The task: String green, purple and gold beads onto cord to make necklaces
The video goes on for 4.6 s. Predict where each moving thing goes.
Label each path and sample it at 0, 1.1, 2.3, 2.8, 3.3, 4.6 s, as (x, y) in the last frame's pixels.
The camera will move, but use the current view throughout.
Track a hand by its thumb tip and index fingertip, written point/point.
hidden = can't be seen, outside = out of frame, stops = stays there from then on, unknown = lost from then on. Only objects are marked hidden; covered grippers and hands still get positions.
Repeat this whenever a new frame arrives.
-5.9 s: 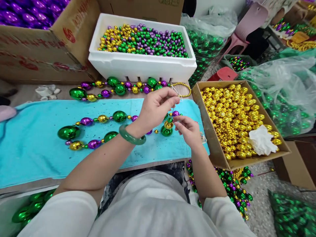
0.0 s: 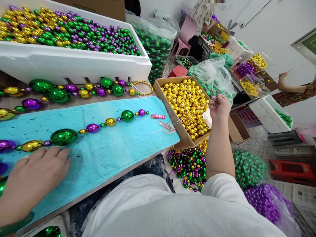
large green, purple and gold bead necklace: (64, 137) (26, 146) stops
long thin beading needle: hidden hidden (225, 93) (207, 98) (181, 78) (139, 123)
left hand: (74, 157)/(75, 153) (133, 141)/(142, 126) (31, 155)/(28, 153) unknown
right hand: (217, 94)/(218, 97) outside (217, 99)/(218, 97) (204, 102)/(204, 102) (175, 103)/(176, 105) (155, 118)/(152, 118)

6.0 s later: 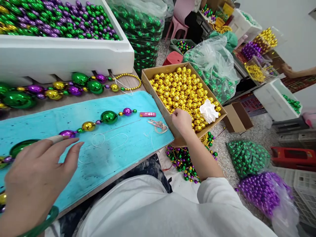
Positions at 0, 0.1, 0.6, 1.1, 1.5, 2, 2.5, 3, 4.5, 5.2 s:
strand of small gold beads: hidden hidden hidden hidden hidden (156, 134) (156, 123) (155, 129) (151, 134) (165, 127)
small scissors: (158, 126) (158, 126) (158, 126) (158, 126) (158, 126) (158, 126) (160, 130) (162, 135) (162, 124) (144, 122)
right hand: (173, 114)/(172, 117) (173, 112)/(172, 115) (165, 113)/(164, 116) (201, 80)/(206, 82) unknown

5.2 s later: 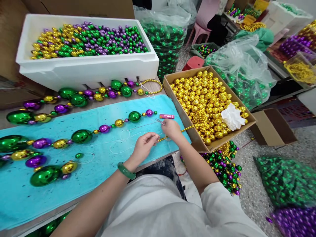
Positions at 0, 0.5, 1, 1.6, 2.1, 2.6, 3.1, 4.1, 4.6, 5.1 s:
strand of small gold beads: (184, 130) (175, 132) (168, 136) (179, 130) stops
small scissors: (163, 123) (208, 155) (167, 125) (170, 123) stops
left hand: (159, 136)/(159, 139) (154, 131)/(154, 132) (156, 137)/(156, 138) (152, 135)/(154, 135) (115, 137)/(119, 136) (126, 141)/(126, 142) (119, 160)/(121, 163) (139, 150)/(140, 152) (153, 131)/(153, 132) (154, 130)/(154, 131)
right hand: (163, 125)/(162, 126) (208, 159)/(207, 158) (168, 125)/(167, 125) (152, 138)/(154, 138) (157, 132)/(159, 133) (154, 133)/(157, 134) (155, 133)/(157, 134) (153, 137)/(155, 139) (155, 136)/(157, 137) (156, 135)/(159, 137)

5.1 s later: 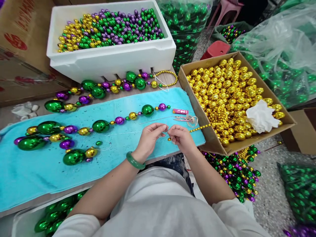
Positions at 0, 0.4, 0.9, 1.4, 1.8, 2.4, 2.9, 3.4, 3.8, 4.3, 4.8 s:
strand of small gold beads: (195, 130) (195, 129) (202, 127) (189, 129) (187, 130) (182, 131) (182, 132) (183, 128) (185, 130) stops
left hand: (167, 126)/(167, 127) (169, 127)/(168, 128) (173, 127)/(173, 128) (182, 120)/(180, 122) (182, 117)/(180, 117) (185, 118)/(181, 121) (182, 122)/(180, 123) (181, 122)/(181, 120) (180, 121)/(178, 123) (181, 123)/(180, 124) (183, 125)/(181, 126)
right hand: (168, 131)/(171, 133) (167, 131)/(171, 134) (171, 125)/(172, 126) (190, 105)/(190, 109) (189, 110)/(188, 112) (179, 119)/(178, 122) (178, 118)/(178, 121) (184, 115)/(184, 118) (189, 112)/(189, 115) stops

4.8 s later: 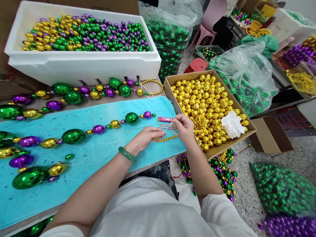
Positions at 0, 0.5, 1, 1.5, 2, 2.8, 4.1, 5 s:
strand of small gold beads: (169, 138) (169, 137) (163, 136) (164, 138) (165, 138) (162, 135) (166, 137) (167, 137)
left hand: (166, 133)/(165, 134) (164, 130)/(162, 131) (161, 123)/(161, 124) (165, 132)/(163, 132) (164, 133)/(162, 132) (161, 130)/(160, 132) (162, 129)/(160, 130) (163, 127)/(163, 128)
right hand: (173, 120)/(173, 122) (173, 120)/(173, 123) (167, 127)/(165, 130) (163, 129)/(162, 132) (162, 129)/(162, 131) (161, 128)/(162, 130) (164, 125)/(165, 126) (168, 120)/(166, 124)

